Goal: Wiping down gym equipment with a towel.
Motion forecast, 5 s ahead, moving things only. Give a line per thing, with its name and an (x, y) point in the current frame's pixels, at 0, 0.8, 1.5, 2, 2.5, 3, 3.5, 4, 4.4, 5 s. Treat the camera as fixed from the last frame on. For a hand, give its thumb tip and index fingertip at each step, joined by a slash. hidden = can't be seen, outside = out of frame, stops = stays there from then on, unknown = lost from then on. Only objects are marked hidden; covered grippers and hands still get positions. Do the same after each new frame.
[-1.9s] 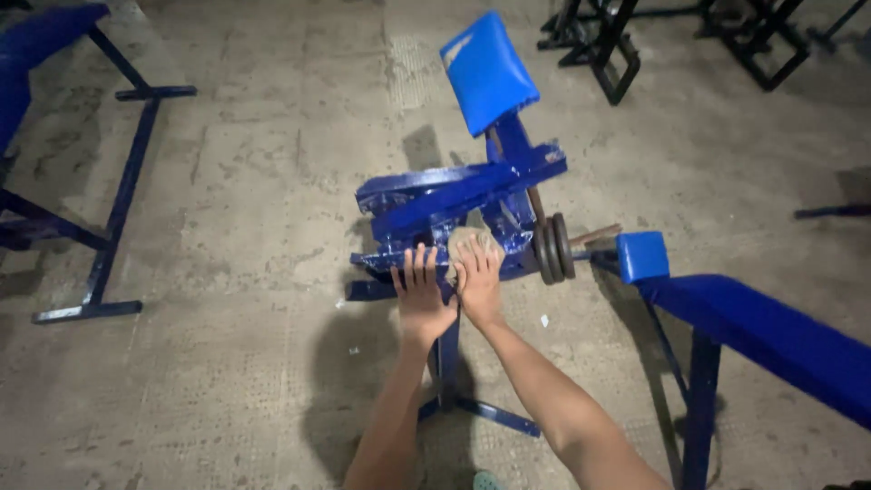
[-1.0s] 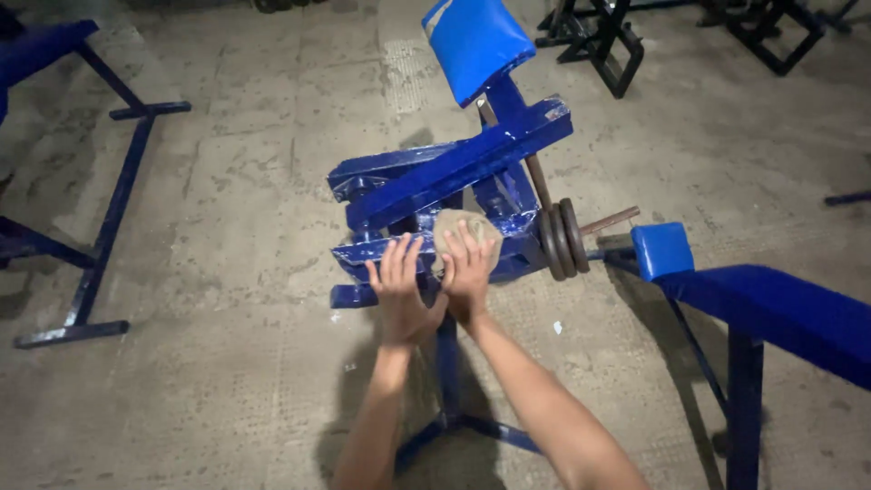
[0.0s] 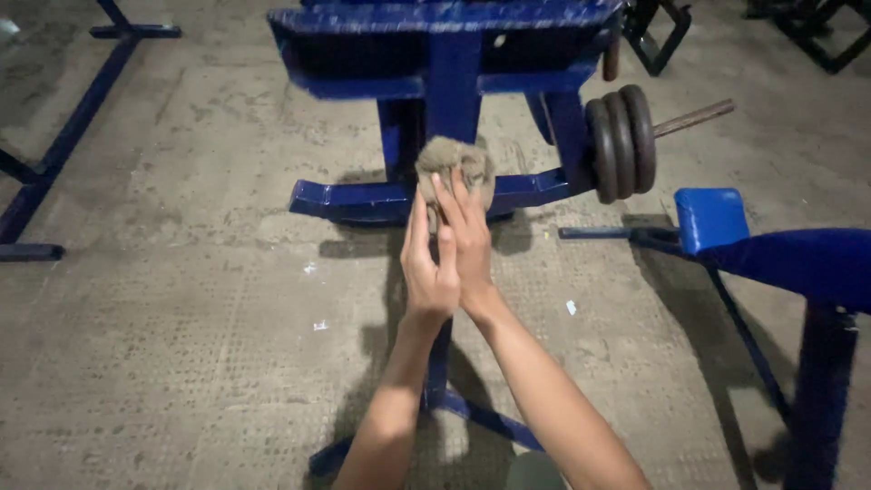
beige towel: (455, 173) (466, 265) (458, 194) (446, 204) (445, 312) (449, 339) (445, 327) (434, 319) (444, 371) (448, 410)
left hand: (448, 229)/(422, 193) (456, 315)/(428, 277) (454, 374)/(436, 331) (443, 330)/(430, 281) (436, 332)/(420, 314) (446, 356)/(428, 350) (434, 337)/(425, 333) (442, 331)/(428, 305) (456, 381)/(436, 362) (452, 409)/(440, 400)
right hand: (437, 219)/(437, 181) (438, 282)/(457, 260) (435, 212)/(453, 186) (425, 218)/(448, 196) (429, 320)/(454, 304) (446, 351)/(451, 333) (452, 346)/(471, 322) (458, 336)/(456, 325) (457, 320)/(479, 295) (470, 311)/(469, 297)

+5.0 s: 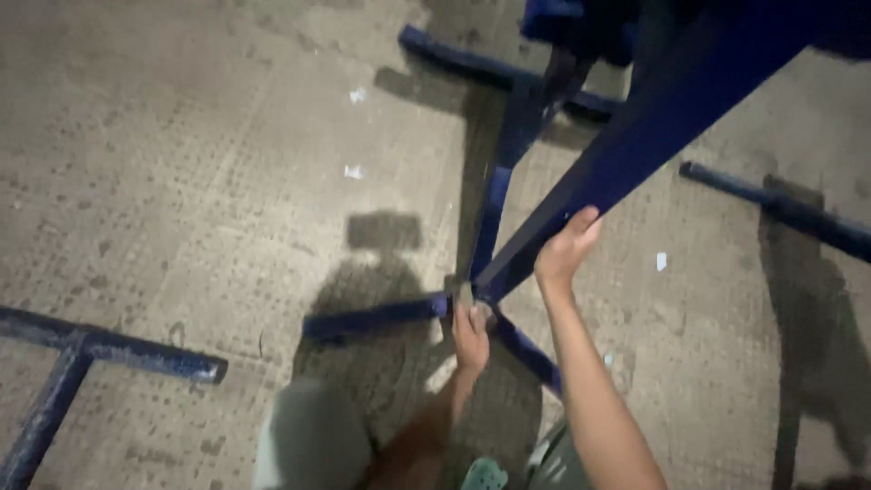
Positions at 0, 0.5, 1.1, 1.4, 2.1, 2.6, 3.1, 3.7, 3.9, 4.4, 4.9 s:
beige towel: (468, 305) (494, 244) (496, 206) (484, 210) (489, 189) (462, 265) (502, 199) (646, 17) outside outside outside
left hand: (474, 306)/(463, 290) (493, 236)/(500, 233) (499, 219)/(499, 197) (501, 236)/(505, 215) (492, 213)/(499, 197) (471, 276)/(480, 274) (507, 183)/(510, 188) (655, 16)/outside outside outside outside
right hand: (592, 212)/(586, 188) (618, 213)/(595, 208) (602, 178)/(587, 178) (595, 194)/(579, 206) (613, 205)/(592, 221) (592, 217)/(577, 223) (592, 220)/(577, 222) (580, 213)/(589, 193) (576, 207)/(582, 190) (572, 199)/(577, 191) (579, 199)/(586, 186)

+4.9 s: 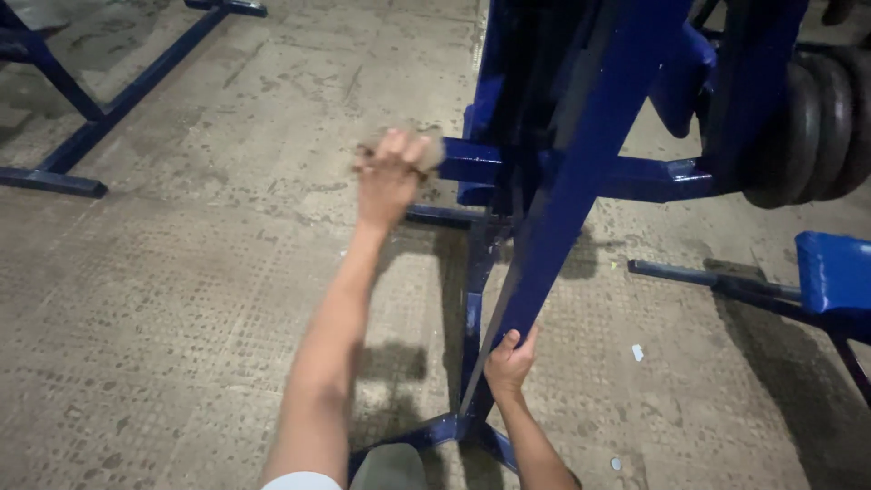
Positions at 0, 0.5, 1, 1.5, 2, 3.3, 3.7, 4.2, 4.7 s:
beige towel: (406, 152) (410, 133) (403, 130) (457, 160) (459, 172) (522, 308) (634, 198) (557, 196) (629, 201)
left hand: (418, 171)/(423, 139) (440, 148)/(430, 128) (419, 126)/(411, 130) (477, 173)/(481, 153) (436, 176)/(447, 142) (514, 273)/(523, 255) (500, 157)/(499, 157) (505, 147)/(496, 144) (509, 154)/(499, 141)
right hand: (513, 327)/(522, 316) (507, 291)/(547, 269) (475, 188)/(477, 139) (507, 173)/(514, 154) (514, 168)/(532, 171) (511, 312)/(550, 259) (615, 194)/(657, 183) (548, 191)/(553, 165) (595, 213)/(630, 176)

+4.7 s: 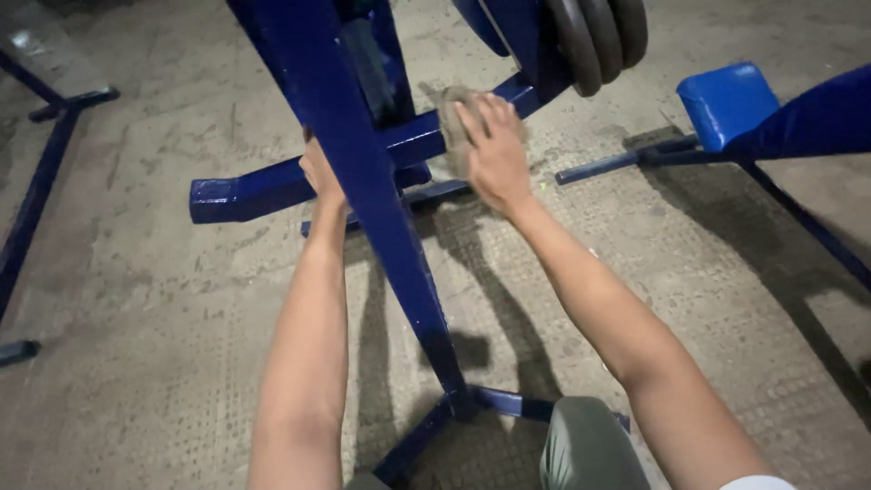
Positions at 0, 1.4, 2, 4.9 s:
beige towel: (470, 125) (474, 105) (405, 180) outside
left hand: (348, 127)/(335, 118) (323, 108)/(326, 119) (334, 108)/(323, 109) (455, 56)/(429, 37)
right hand: (447, 150)/(457, 101) (467, 151)/(456, 101) (413, 194)/(404, 165) outside

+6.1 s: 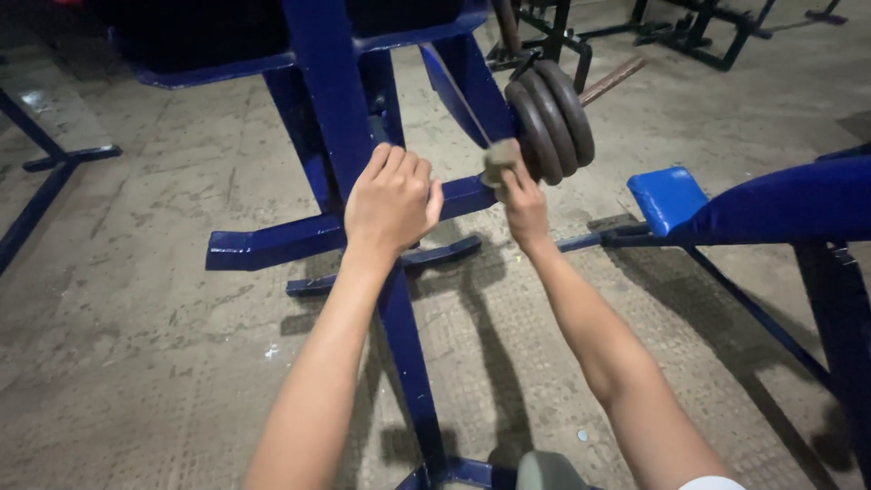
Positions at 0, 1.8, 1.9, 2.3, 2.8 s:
beige towel: (501, 165) (303, 205) (303, 217) (305, 251) (256, 226)
right hand: (510, 183)/(504, 163) (302, 197)/(304, 179) (300, 198)/(305, 178) (291, 200)/(302, 181) (294, 202)/(304, 189)

